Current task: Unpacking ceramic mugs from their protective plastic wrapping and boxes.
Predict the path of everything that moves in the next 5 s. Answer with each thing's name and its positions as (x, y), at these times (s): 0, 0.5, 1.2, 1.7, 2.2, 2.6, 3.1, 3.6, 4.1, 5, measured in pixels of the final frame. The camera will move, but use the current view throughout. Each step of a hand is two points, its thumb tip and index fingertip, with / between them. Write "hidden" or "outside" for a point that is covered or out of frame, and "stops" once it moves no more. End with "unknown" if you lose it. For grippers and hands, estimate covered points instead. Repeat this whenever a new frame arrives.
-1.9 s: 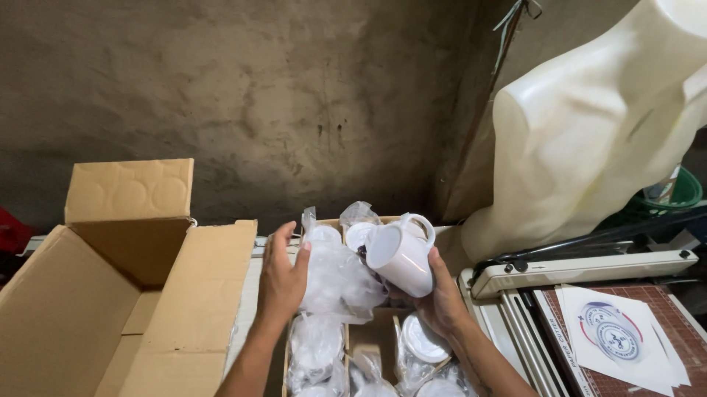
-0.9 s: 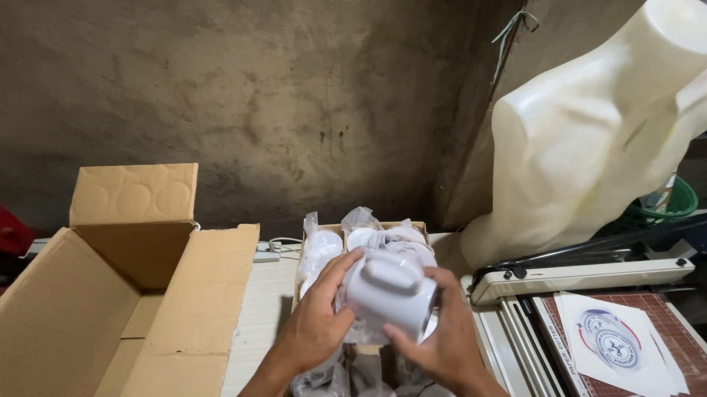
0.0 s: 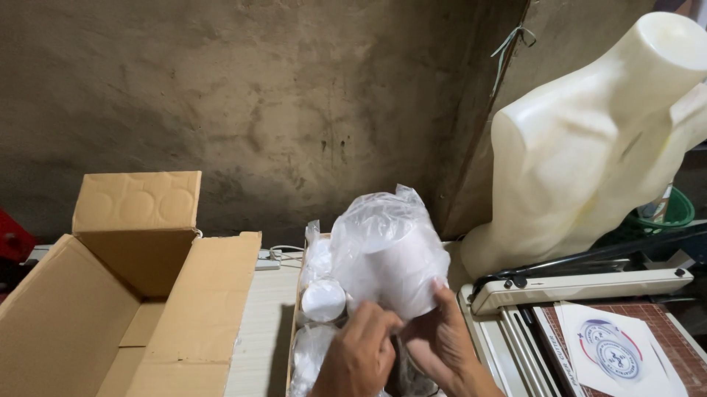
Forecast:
white ceramic mug: (402, 267) (410, 273) (368, 307) (354, 304) (346, 301) (355, 319) (367, 306) (360, 301) (352, 294) (353, 296)
clear plastic bag: (387, 248) (408, 273) (370, 307) (365, 300) (357, 294) (348, 316) (361, 309) (364, 302) (368, 293) (367, 305)
left hand: (385, 339)/(393, 327) outside/(438, 388) (334, 288)/(367, 282) (312, 288)/(354, 271) (310, 284)/(343, 268) (326, 281)/(362, 270) (327, 291)/(368, 287) (314, 295)/(351, 287) (300, 283)/(339, 277) (298, 284)/(329, 273)
right hand: (438, 281)/(410, 268) (412, 300)/(425, 268) (404, 316)/(402, 284) (431, 231)/(425, 225) (453, 217)/(450, 205) (358, 297)/(363, 290) (364, 257)/(368, 251) (372, 294)/(380, 259) (391, 327)/(396, 297) (415, 330)/(400, 309)

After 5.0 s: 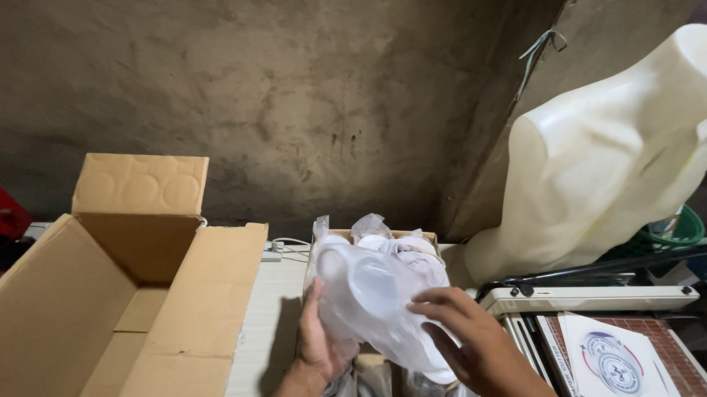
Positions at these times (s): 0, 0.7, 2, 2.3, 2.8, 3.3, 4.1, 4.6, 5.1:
white ceramic mug: (362, 292) (382, 305) (397, 317) (384, 311) (367, 330) (379, 323) (387, 323) (381, 316) (374, 322)
clear plastic bag: (378, 303) (392, 314) (369, 310) (377, 308) (376, 322) (379, 321) (382, 303) (367, 298) (368, 302)
left hand: (308, 277)/(338, 267) (332, 286)/(364, 277) (293, 269)/(313, 248) (355, 294)/(386, 294) (349, 292)/(378, 298) (396, 380)/(401, 311) (363, 311)/(373, 287) (361, 313)/(364, 285) (356, 318)/(370, 290)
right hand: (426, 332)/(413, 309) (405, 348)/(394, 328) (428, 325)/(421, 309) (402, 361)/(399, 329) (431, 373)/(406, 351) (408, 353)/(415, 335) (425, 275)/(426, 237) (394, 301)/(392, 287) (396, 286)/(394, 292)

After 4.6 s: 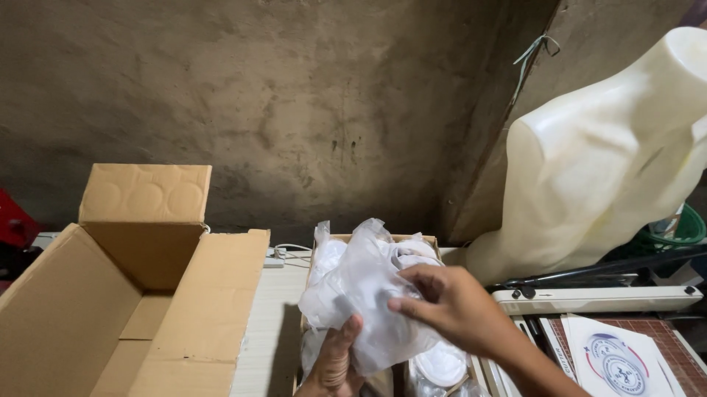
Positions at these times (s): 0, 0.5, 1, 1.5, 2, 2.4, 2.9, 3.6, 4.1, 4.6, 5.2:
white ceramic mug: (381, 322) (374, 328) (373, 327) (364, 321) (373, 315) (363, 306) (368, 323) (389, 338) (395, 311) (393, 330) (389, 358)
clear plastic bag: (367, 303) (367, 308) (365, 305) (367, 299) (358, 296) (364, 292) (361, 309) (388, 331) (393, 312) (393, 337) (390, 364)
left hand: (360, 319)/(365, 291) (356, 324)/(371, 296) (341, 317)/(346, 285) (334, 315)/(342, 283) (350, 319)/(366, 291) (329, 314)/(360, 287) (361, 335)/(355, 285) (350, 308)/(390, 307) (398, 389)/(360, 286) (382, 374)/(377, 295) (367, 396)/(381, 329)
right hand: (393, 306)/(391, 292) (395, 292)/(393, 297) (412, 286)/(442, 219) (471, 240)/(459, 210) (379, 262)/(381, 275) (400, 253)/(398, 245) (401, 294)/(392, 293) (390, 337)/(402, 269) (435, 286)/(398, 285) (416, 359)/(416, 345) (408, 386)/(417, 367)

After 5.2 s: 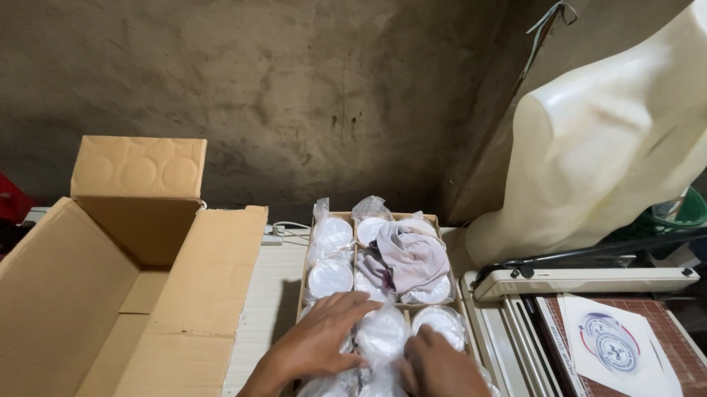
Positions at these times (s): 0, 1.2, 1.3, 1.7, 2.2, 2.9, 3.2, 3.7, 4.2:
white ceramic mug: (437, 329) (420, 306) (418, 278) (349, 266) (362, 254) (483, 247) (495, 258) (479, 252) (465, 243)
clear plastic bag: (439, 332) (435, 311) (433, 282) (373, 271) (383, 269) (425, 311) (427, 321) (447, 347) (441, 362)
left hand: (360, 371)/(374, 306) (367, 271)/(382, 272) (349, 272)/(379, 261) (314, 264)/(360, 254) (332, 267)/(366, 261) (393, 312)/(400, 317) (443, 352)/(438, 355) (441, 358)/(449, 336) (445, 338)/(448, 337)
right hand: (401, 361)/(410, 343) (462, 329)/(456, 268) (456, 297)/(457, 260) (389, 314)/(387, 300) (421, 272)/(411, 284) (531, 255)/(507, 263) (543, 264)/(517, 267) (510, 245)/(479, 251) (501, 237)/(470, 240)

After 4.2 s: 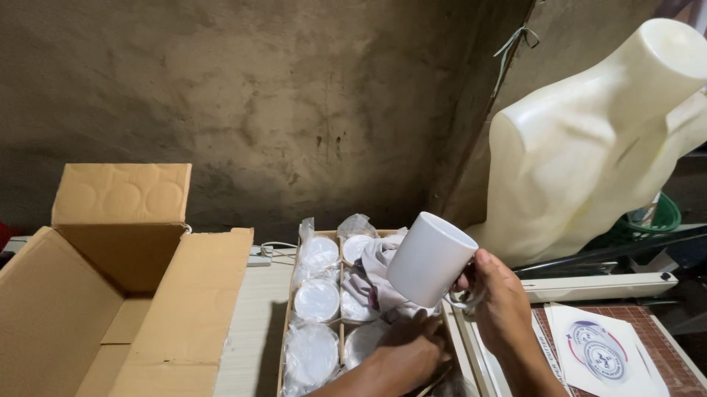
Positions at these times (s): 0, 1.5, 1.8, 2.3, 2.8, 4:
white ceramic mug: (432, 260) (320, 265) (338, 285) (339, 297) (360, 286) (352, 272)
white and purple cloth: (378, 273) (341, 257) (352, 271) (347, 274) (364, 269) (393, 289)
left hand: (437, 355)/(440, 354) (307, 275)/(337, 264) (313, 283)/(326, 272) (318, 284)/(338, 269) (309, 274)/(331, 261) (326, 275)/(336, 290)
right hand: (483, 251)/(454, 256) (340, 269)/(342, 237) (372, 271)/(361, 269) (367, 263)/(356, 266) (395, 263)/(381, 255) (349, 295)/(371, 270)

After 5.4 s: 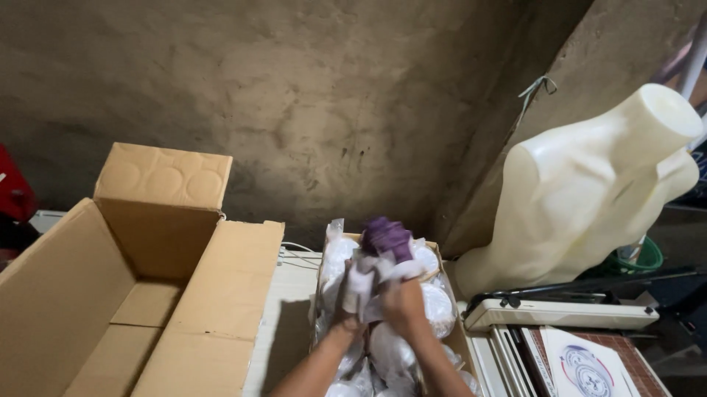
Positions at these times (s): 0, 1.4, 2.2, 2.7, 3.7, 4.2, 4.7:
white ceramic mug: (370, 285) (362, 274) (380, 310) (397, 312) (397, 295) (399, 286) (387, 297)
white and purple cloth: (384, 262) (379, 278) (392, 331) (409, 330) (421, 301) (423, 303) (387, 343)
left hand: (355, 279)/(374, 259) (334, 270)/(351, 255) (363, 289)/(385, 277) (376, 290)/(397, 282) (380, 294)/(387, 270) (383, 296)/(381, 265) (368, 294)/(374, 271)
right hand: (389, 275)/(385, 260) (392, 270)/(382, 269) (402, 341)/(392, 323) (405, 335)/(392, 317) (420, 306)/(418, 294) (413, 295)/(411, 286) (394, 342)/(383, 306)

